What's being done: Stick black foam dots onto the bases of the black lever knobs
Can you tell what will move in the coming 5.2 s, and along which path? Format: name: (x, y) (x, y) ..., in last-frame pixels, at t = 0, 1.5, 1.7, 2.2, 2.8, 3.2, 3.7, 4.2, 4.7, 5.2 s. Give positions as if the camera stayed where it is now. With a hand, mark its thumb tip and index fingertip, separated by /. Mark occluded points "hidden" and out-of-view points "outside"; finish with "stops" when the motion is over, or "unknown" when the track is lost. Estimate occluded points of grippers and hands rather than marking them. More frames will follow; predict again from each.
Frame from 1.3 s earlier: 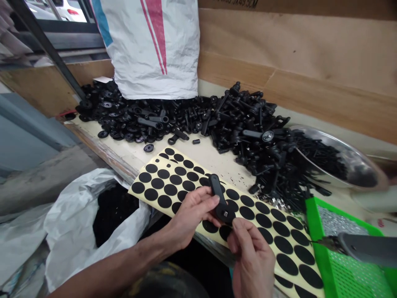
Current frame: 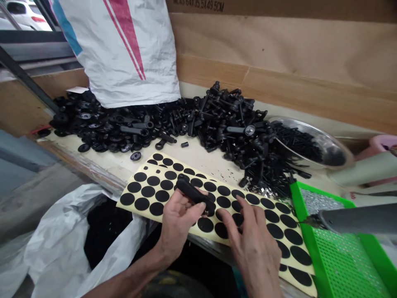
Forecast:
black lever knob: hidden hidden hidden hidden hidden hidden (227, 183) (202, 180) (205, 185) (207, 187)
black foam dot: hidden (166, 177) (166, 177) (164, 177) (202, 187) (257, 204) (245, 194) (235, 185) (214, 197) (217, 197)
yellow sheet of black foam dots: (214, 215) (214, 215) (206, 206) (202, 204) (211, 209) stops
left hand: (205, 203)/(203, 192) (130, 191)/(138, 184) (164, 188)/(168, 182) (163, 187)/(164, 178) (199, 182)/(198, 188) (256, 167)/(255, 153) (215, 171)/(221, 164) (206, 180)/(211, 179) (208, 182)/(214, 185) (211, 184)/(215, 186)
right hand: (226, 210)/(236, 198) (172, 181)/(173, 179) (171, 177)/(170, 179) (172, 175)/(172, 179) (211, 189)/(209, 195) (263, 215)/(266, 215) (242, 197)/(260, 179) (238, 197)/(242, 195) (225, 199)/(225, 213) (226, 199)/(226, 212)

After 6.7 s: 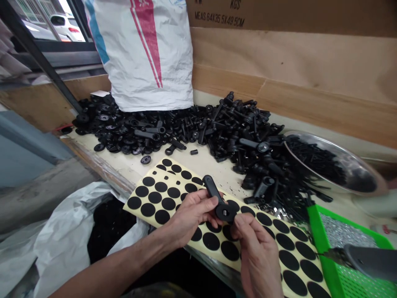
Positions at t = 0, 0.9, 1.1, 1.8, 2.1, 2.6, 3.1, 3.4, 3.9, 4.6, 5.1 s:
black lever knob: (216, 199) (215, 198) (213, 195) (204, 198) (166, 199) hidden hidden hidden hidden hidden hidden
black lever knob: hidden hidden hidden hidden hidden hidden hidden hidden hidden (238, 197) (212, 196)
black foam dot: (226, 213) (225, 213) (225, 212) (216, 214) hidden hidden hidden hidden hidden hidden hidden
black foam dot: hidden hidden hidden hidden hidden (171, 193) (170, 196) (181, 199) (243, 221) (260, 191) (248, 210)
yellow sheet of black foam dots: (220, 225) (220, 225) (220, 225) (220, 225) (220, 225) (220, 225) (209, 223) (218, 223) stops
left hand: (220, 196)/(226, 197) (223, 201)/(225, 196) (225, 209)/(224, 198) (214, 206)/(215, 197) (176, 213)/(175, 207) (159, 209)/(166, 199) (165, 210)/(167, 199) (177, 194)/(175, 200) (234, 185)/(234, 180) (230, 201)/(232, 191) (214, 193)/(218, 199)
right hand: (237, 216)/(236, 229) (234, 215)/(233, 227) (232, 216)/(231, 225) (239, 210)/(230, 209) (201, 223)/(198, 215) (176, 196)/(175, 194) (178, 199)/(177, 202) (192, 199)/(190, 194) (252, 231)/(253, 231) (247, 215)/(262, 204) (255, 219)/(253, 223)

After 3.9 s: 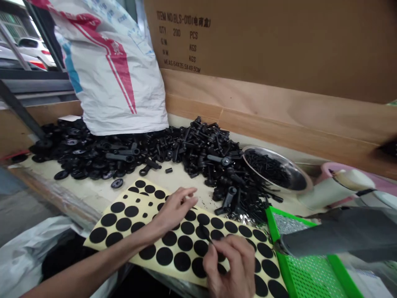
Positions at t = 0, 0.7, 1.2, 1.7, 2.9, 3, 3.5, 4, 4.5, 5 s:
black lever knob: hidden (203, 210) (180, 213) stops
black foam dot: (205, 233) (220, 201) (209, 220) (188, 227) stops
left hand: (200, 199)/(202, 194) (194, 215)/(198, 205) (182, 210)/(186, 215) (183, 211)/(189, 216) (183, 210)/(190, 212) stops
right hand: (214, 240)/(212, 240) (210, 226)/(223, 214) (214, 228)/(215, 233) (195, 230)/(194, 236) (197, 229)/(197, 238) stops

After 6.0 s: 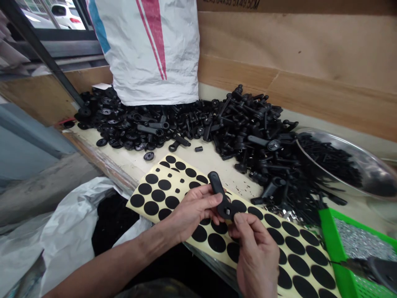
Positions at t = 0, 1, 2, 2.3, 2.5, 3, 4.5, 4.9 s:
black lever knob: (220, 195) (218, 194) (188, 206) (92, 204) hidden hidden hidden hidden
black lever knob: (270, 189) (270, 189) (270, 189) (270, 189) (270, 189) (270, 189) (246, 182) (222, 193)
black foam dot: (228, 211) (228, 211) (193, 226) hidden hidden hidden hidden hidden
black foam dot: hidden hidden hidden hidden hidden (188, 193) (317, 207) (263, 190)
yellow sheet of black foam dots: (226, 224) (226, 224) (226, 224) (226, 224) (226, 224) (218, 221) stops
left hand: (224, 194)/(229, 197) (227, 207)/(226, 196) (199, 213)/(197, 208) (100, 210)/(102, 204) (139, 202)/(146, 194) (183, 198)/(184, 192) (246, 171)/(246, 178) (223, 197)/(233, 187)
right hand: (236, 214)/(234, 221) (235, 212)/(234, 222) (204, 227)/(198, 214) (197, 205)/(194, 197) (193, 194)/(195, 188) (195, 192)/(193, 193) (288, 230)/(310, 218) (235, 211)/(259, 197)

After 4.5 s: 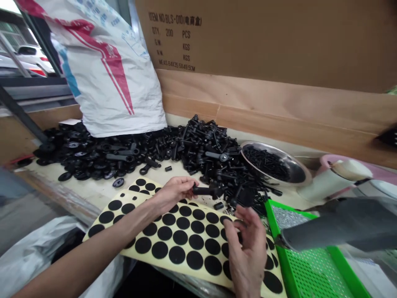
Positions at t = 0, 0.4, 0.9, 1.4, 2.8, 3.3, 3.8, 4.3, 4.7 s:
black lever knob: (205, 191) (184, 205) (174, 210) (175, 209) (173, 209) (171, 213) (170, 211) (169, 210) (68, 233)
black foam dot: (243, 199) (209, 194) (190, 212) (178, 218) (177, 218) (178, 219) (174, 220) hidden hidden
left hand: (196, 182)/(200, 187) (173, 204)/(186, 196) (169, 201)/(175, 206) (170, 203)/(178, 205) (172, 205)/(177, 201) (174, 214)/(174, 204) (171, 211)/(173, 205) (174, 213)/(174, 210) (72, 242)/(82, 234)
right hand: (228, 221)/(243, 209) (188, 216)/(211, 201) (196, 215)/(198, 225) (183, 219)/(185, 232) (185, 220)/(186, 230) (185, 219)/(185, 221) (189, 218)/(188, 209) (177, 222)/(178, 218) (166, 223)/(164, 216)

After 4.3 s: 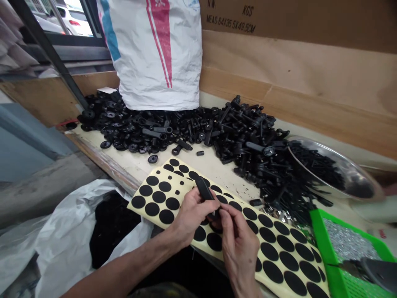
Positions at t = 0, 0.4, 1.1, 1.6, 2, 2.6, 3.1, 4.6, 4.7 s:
black lever knob: (207, 196) (116, 198) hidden hidden hidden hidden hidden hidden hidden
black lever knob: hidden hidden hidden hidden hidden (283, 191) (264, 211) (221, 197) (220, 197)
black foam dot: hidden hidden (189, 200) (197, 203) (242, 211) (299, 231) (332, 205) (224, 211) (224, 210)
yellow sheet of black foam dots: (223, 225) (223, 225) (214, 221) (220, 222) stops
left hand: (222, 202)/(220, 199) (125, 208)/(131, 201) (189, 223)/(190, 203) (191, 201)/(190, 205) (240, 211)/(237, 214) (287, 201)/(287, 189) (262, 215)/(265, 213) (224, 193)/(222, 198) (223, 193)/(222, 198)
right hand: (222, 212)/(220, 207) (209, 209)/(204, 202) (196, 201)/(195, 201) (205, 206)/(203, 204) (250, 218)/(248, 226) (302, 246)/(311, 247) (260, 220)/(312, 209) (234, 216)/(231, 226) (234, 216)/(231, 225)

